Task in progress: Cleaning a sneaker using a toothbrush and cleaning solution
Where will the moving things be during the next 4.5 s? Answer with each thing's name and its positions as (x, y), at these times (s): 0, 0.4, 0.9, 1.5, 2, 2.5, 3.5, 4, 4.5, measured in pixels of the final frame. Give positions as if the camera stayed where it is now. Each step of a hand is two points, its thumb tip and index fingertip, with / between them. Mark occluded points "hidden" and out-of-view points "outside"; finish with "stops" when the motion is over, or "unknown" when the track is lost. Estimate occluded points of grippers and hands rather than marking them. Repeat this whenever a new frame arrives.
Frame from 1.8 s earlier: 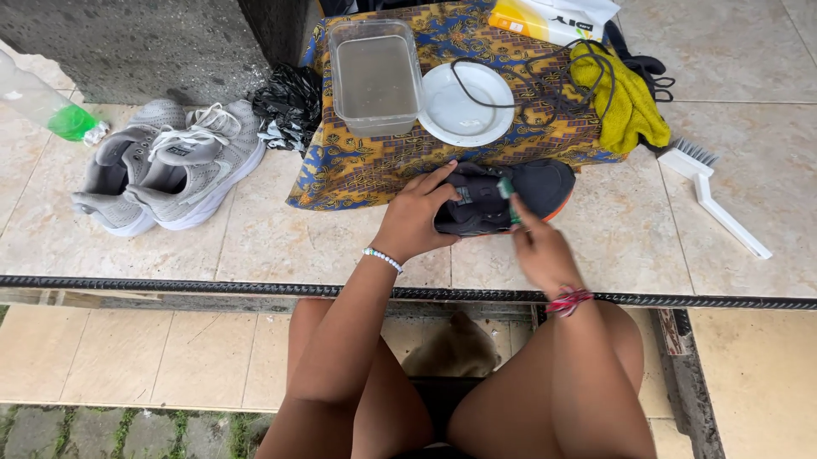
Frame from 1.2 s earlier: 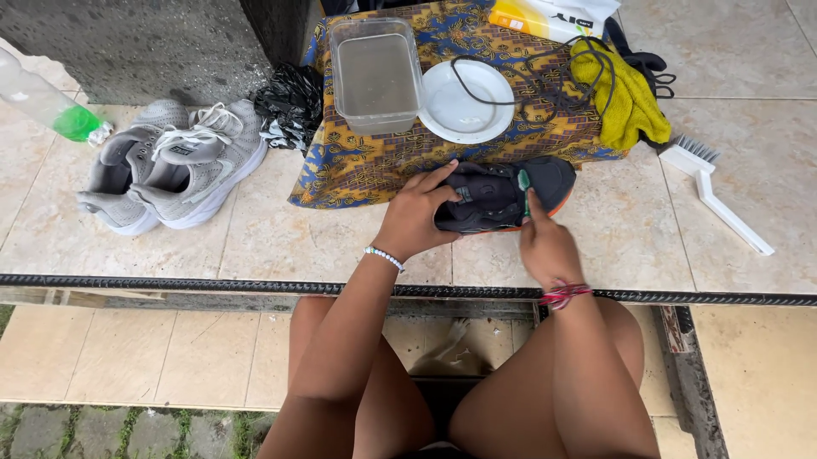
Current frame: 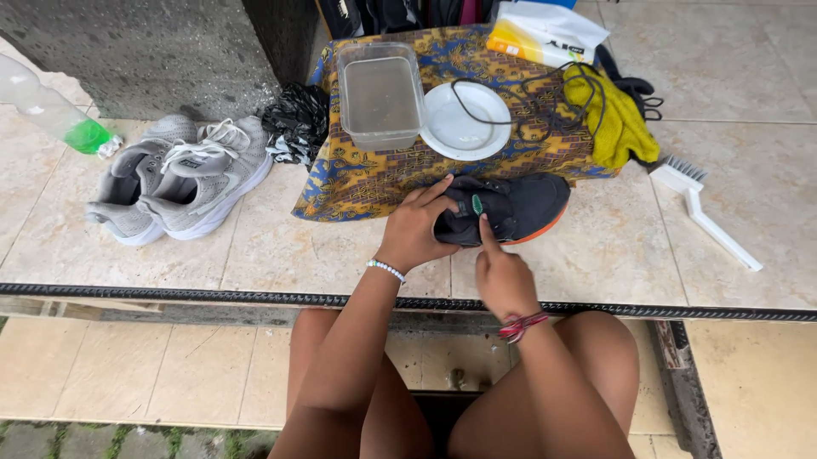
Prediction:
green toothbrush: (484, 229) (482, 230) (494, 230) (549, 211) (550, 212) (495, 226) (544, 207) (548, 214) (509, 224)
left hand: (455, 243)/(454, 211) (456, 242)/(453, 217) (457, 244)/(453, 220) (457, 242)/(453, 217) (457, 241)/(452, 218) (457, 240)/(450, 217) (465, 241)/(414, 186) (462, 241)/(415, 191) (461, 239)/(418, 194)
right hand: (485, 258)/(479, 217) (489, 247)/(482, 222) (499, 251)/(492, 214) (555, 225)/(551, 198) (549, 230)/(543, 199) (500, 247)/(492, 220) (554, 232)/(547, 192) (549, 233)/(547, 201) (500, 244)/(507, 213)

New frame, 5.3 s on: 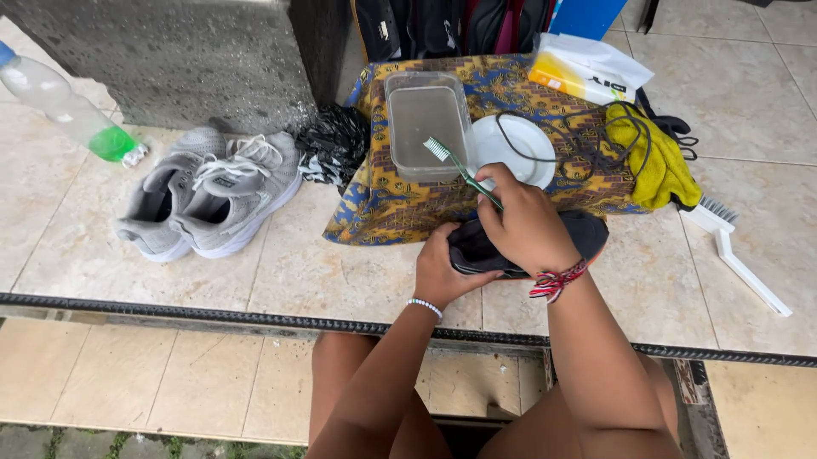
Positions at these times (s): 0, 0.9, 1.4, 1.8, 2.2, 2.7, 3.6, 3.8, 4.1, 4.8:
black sneaker with orange sole: (523, 245) (531, 246) (533, 247) (531, 245) (534, 246) (535, 247) (537, 252) stops
green toothbrush: (472, 181) (525, 269) (553, 294) (530, 294) (571, 277) (523, 277) (548, 270) (551, 252) (593, 248) (562, 246)
left hand: (497, 273)/(457, 225) (498, 272)/(457, 221) (494, 265)/(461, 228) (476, 247)/(459, 226) (479, 249)/(462, 227) (486, 251)/(463, 226) (483, 256)/(464, 229) (482, 252)/(467, 234) (483, 245)/(467, 238) (478, 247)/(470, 242)
right hand: (484, 200)/(478, 180) (553, 295)/(527, 270) (553, 310)/(535, 283) (540, 313)/(526, 276) (583, 292)/(574, 266) (525, 296)/(518, 266) (559, 295)/(549, 256) (551, 267)/(550, 241) (593, 265)/(597, 237) (564, 269)/(554, 266)

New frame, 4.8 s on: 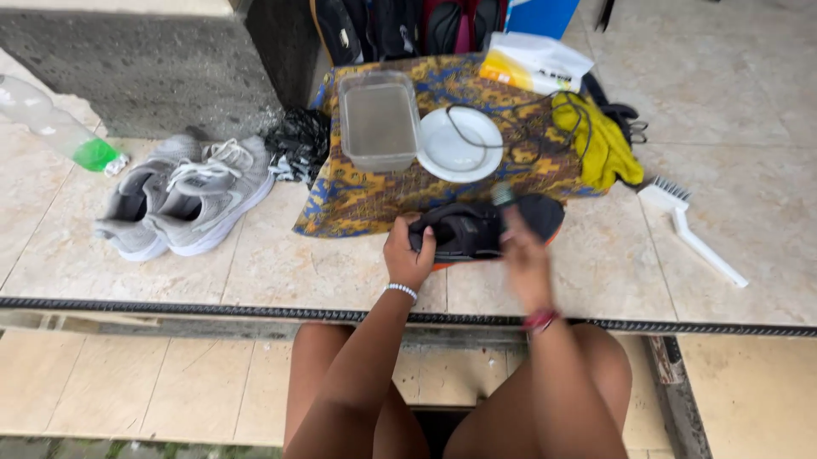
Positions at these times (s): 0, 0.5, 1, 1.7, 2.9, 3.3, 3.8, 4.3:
black sneaker with orange sole: (485, 229) (485, 229) (482, 233) (483, 233) (485, 237) (485, 234) (489, 247) (486, 241)
green toothbrush: (508, 222) (498, 234) (508, 248) (472, 259) (529, 230) (495, 240) (477, 251) (500, 243)
right hand: (512, 243)/(502, 241) (500, 250)/(494, 221) (514, 267)/(506, 237) (477, 276)/(465, 245) (530, 238)/(526, 217) (499, 246)/(490, 222) (483, 268)/(468, 256) (496, 262)/(494, 227)

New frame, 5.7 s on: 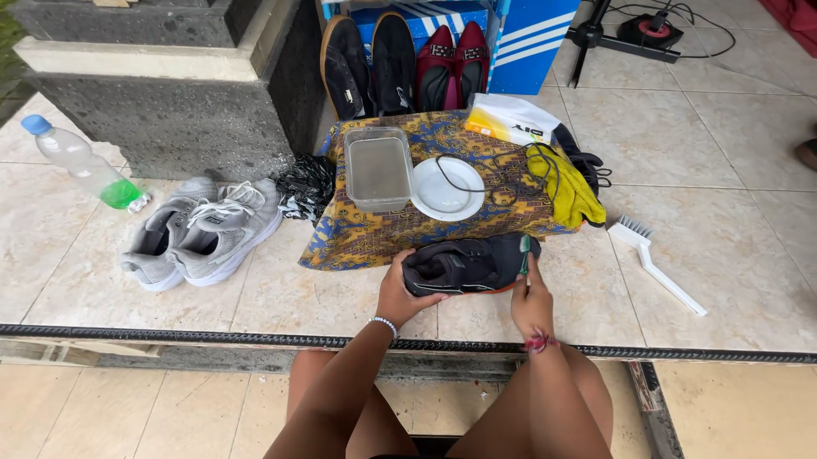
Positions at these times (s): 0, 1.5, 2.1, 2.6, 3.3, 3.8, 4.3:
black sneaker with orange sole: (470, 265) (448, 247) (441, 236) (449, 251) (462, 258) stops
green toothbrush: (525, 268) (478, 272) (439, 275) (479, 267) (463, 276) (484, 255) (476, 257)
left hand: (445, 300)/(414, 253) (422, 249)/(398, 253) (415, 224)/(401, 237) (415, 247)/(398, 252) (429, 293)/(401, 247) stops
right hand: (523, 279)/(528, 252) (477, 298)/(472, 273) (440, 296)/(435, 270) (480, 287)/(476, 260) (469, 296)/(457, 267) (491, 277)/(480, 243) (481, 277)/(469, 240)

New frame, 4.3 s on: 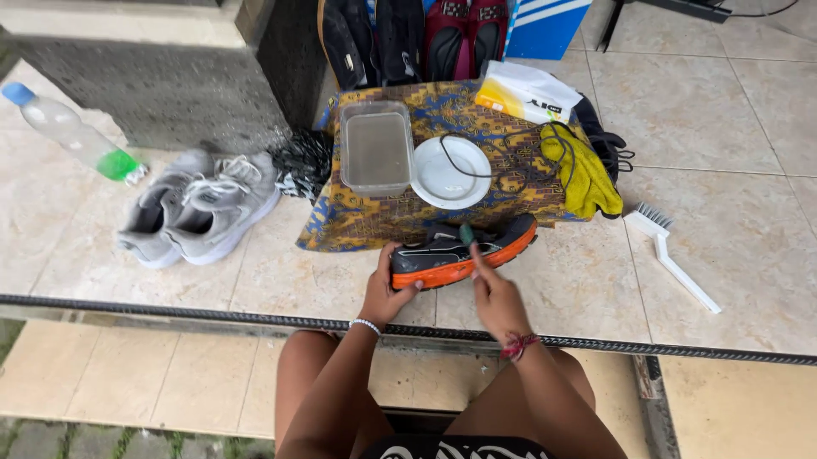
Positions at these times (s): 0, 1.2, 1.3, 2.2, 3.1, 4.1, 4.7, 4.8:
black sneaker with orange sole: (462, 254) (459, 267) (457, 266) (452, 272) (451, 277) (457, 271) stops
green toothbrush: (475, 258) (508, 276) (472, 288) (480, 298) (483, 295) (473, 298) (463, 308) (476, 304)
left hand: (421, 285)/(401, 245) (413, 283)/(399, 251) (412, 280)/(399, 254) (412, 288)/(397, 261) (407, 294)/(394, 259) (412, 293)/(398, 260) (417, 307)/(395, 266) (422, 306)/(399, 266)
right hand: (479, 280)/(469, 239) (507, 299)/(515, 261) (470, 313)/(477, 269) (480, 324)/(479, 279) (482, 317)/(480, 284) (475, 324)/(471, 295) (463, 341)/(464, 289) (476, 334)/(475, 289)

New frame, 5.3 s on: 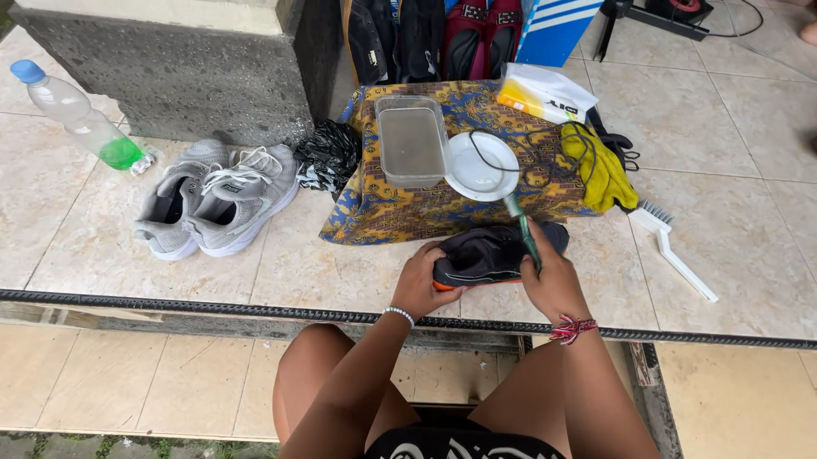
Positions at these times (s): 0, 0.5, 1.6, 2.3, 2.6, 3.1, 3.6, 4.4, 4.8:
green toothbrush: (525, 232) (502, 187) (512, 186) (502, 190) (515, 184) (519, 233) (542, 286) (518, 277) (516, 272)
left hand: (465, 287)/(444, 254) (464, 281)/(445, 247) (464, 277)/(444, 243) (463, 278)/(443, 242) (462, 280)/(443, 243) (463, 281)/(440, 243) (472, 278)/(440, 255) (453, 259)/(431, 247) (441, 252)/(429, 245)
right hand: (527, 261)/(527, 219) (517, 205)/(502, 179) (528, 210)/(513, 191) (523, 203)/(503, 189) (535, 203)/(518, 182) (527, 247)/(519, 219) (550, 307)/(547, 277) (519, 296)/(508, 304) (520, 290)/(512, 284)

